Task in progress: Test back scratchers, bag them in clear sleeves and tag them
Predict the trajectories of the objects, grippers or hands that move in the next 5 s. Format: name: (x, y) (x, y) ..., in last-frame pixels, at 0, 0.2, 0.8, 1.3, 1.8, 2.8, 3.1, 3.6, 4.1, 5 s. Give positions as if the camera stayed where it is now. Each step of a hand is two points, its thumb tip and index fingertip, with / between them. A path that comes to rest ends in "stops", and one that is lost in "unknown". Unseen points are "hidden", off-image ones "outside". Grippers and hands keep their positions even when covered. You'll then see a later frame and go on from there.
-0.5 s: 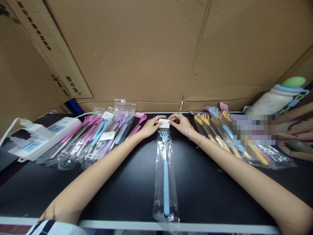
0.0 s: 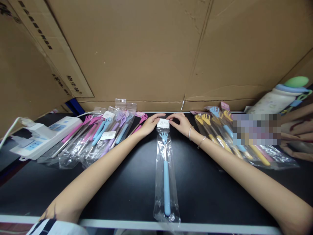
blue back scratcher in clear sleeve: (166, 173) (166, 172) (167, 172) (167, 171) (167, 172) (167, 171) (167, 170) (168, 166) stops

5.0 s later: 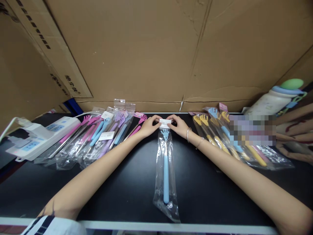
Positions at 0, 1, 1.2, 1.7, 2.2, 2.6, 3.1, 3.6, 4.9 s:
left hand: (160, 124)/(162, 121) (156, 124)/(161, 122) (153, 124)/(159, 121) (155, 125)/(159, 121) (155, 123)/(159, 120) (161, 120)/(162, 122) (153, 163)/(150, 165) (151, 161)/(149, 161) (159, 162)/(165, 163)
right hand: (168, 125)/(167, 121) (169, 124)/(167, 123) (172, 123)/(169, 122) (172, 124)/(170, 121) (173, 124)/(170, 121) (171, 125)/(168, 124) (162, 155)/(160, 156) (165, 151)/(166, 154) (176, 150)/(169, 151)

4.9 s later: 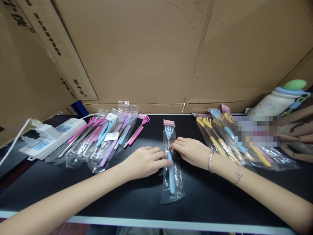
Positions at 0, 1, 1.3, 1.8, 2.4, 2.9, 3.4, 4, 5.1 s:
blue back scratcher in clear sleeve: (171, 161) (170, 159) (170, 159) (170, 160) (170, 160) (170, 160) (170, 160) (170, 160) (177, 154)
left hand: (163, 162)/(170, 163) (159, 154)/(168, 148) (159, 153)/(168, 148) (158, 152)/(167, 148) (158, 153)/(168, 148) (158, 152)/(168, 148) (158, 152)/(168, 148) (158, 152)/(168, 148) (156, 151)/(165, 144)
right hand: (180, 150)/(172, 151) (177, 151)/(171, 147) (177, 151)/(172, 147) (178, 151)/(173, 148) (178, 151)/(173, 148) (178, 151)/(173, 148) (177, 151)/(172, 148) (177, 151)/(172, 148) (177, 164)/(171, 146)

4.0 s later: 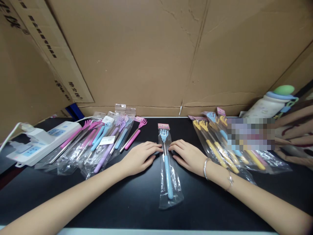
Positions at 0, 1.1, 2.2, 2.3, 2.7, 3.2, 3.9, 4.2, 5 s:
blue back scratcher in clear sleeve: (167, 164) (173, 157) (193, 144) stops
pink and white paper tag: (163, 126) (167, 122) (185, 117) stops
pink back scratcher handle: (133, 139) (133, 139) (133, 139) (133, 139) (134, 138) (136, 137) (155, 150) (158, 152) (153, 147)
pink claw on metal shaft: (136, 131) (136, 131) (136, 131) (136, 131) (136, 131) (137, 130) (165, 144) (167, 149) (159, 141)
left hand: (154, 156)/(164, 152) (153, 155)/(162, 148) (153, 156)/(162, 150) (153, 156)/(162, 150) (143, 143)/(146, 141) (136, 141)/(135, 135) (150, 151)/(155, 147) (151, 153)/(156, 150) (146, 150)/(152, 145)
right hand: (174, 155)/(169, 152) (174, 168)/(168, 150) (191, 152)/(187, 137) (191, 151)/(186, 137) (184, 146)/(180, 140) (175, 160)/(174, 160) (178, 149)/(174, 149) (179, 147)/(176, 146) (191, 143)/(190, 137)

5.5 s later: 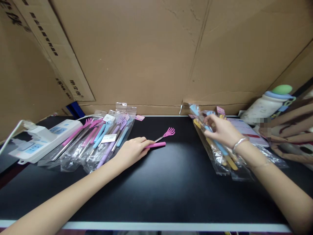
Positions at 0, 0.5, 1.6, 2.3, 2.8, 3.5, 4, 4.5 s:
blue back scratcher in clear sleeve: (209, 131) (221, 138) (216, 139) stops
pink and white paper tag: (188, 104) (201, 111) stops
pink back scratcher handle: (155, 145) (154, 145) (164, 154) (149, 135) (148, 135) (148, 134) (150, 135) (148, 133)
pink claw on metal shaft: (161, 138) (160, 138) (168, 150) (180, 137) (181, 129) (189, 129) (184, 128) (180, 135)
left hand: (148, 148)/(153, 144) (147, 148)/(152, 144) (156, 154)/(161, 150) (143, 138)/(146, 135) (144, 137)/(145, 135) (149, 140)/(149, 137) (146, 137)/(153, 132) (146, 135)/(151, 130)
right hand: (206, 131)/(205, 125) (218, 137)/(216, 132) (172, 150)/(169, 149) (191, 137)/(189, 138) (188, 133)/(186, 135) (188, 129)/(185, 131) (188, 133)/(183, 129) (184, 138)/(178, 135)

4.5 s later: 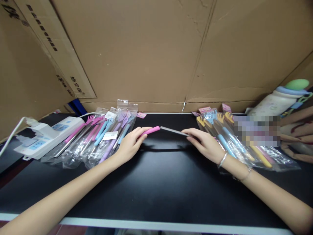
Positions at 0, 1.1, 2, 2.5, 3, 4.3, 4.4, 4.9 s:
pink back scratcher handle: (150, 131) (153, 140) (157, 144) (160, 148) (163, 152) (157, 150) (159, 152) (171, 150)
pink claw on metal shaft: (184, 134) (187, 138) (182, 144) (183, 148) (186, 152) (159, 114) (145, 119) (143, 128)
left hand: (147, 133)/(153, 128) (148, 141)/(155, 137) (154, 146)/(159, 140) (158, 149)/(161, 144) (161, 154)/(164, 148) (164, 148)/(161, 145) (165, 148)/(161, 147) (164, 152)/(161, 152)
right hand: (188, 137)/(181, 133) (192, 137)/(182, 135) (185, 144)/(177, 141) (178, 149)/(173, 146) (175, 153)/(172, 150) (174, 153)/(170, 149) (171, 159)/(169, 152) (174, 155)/(171, 154)

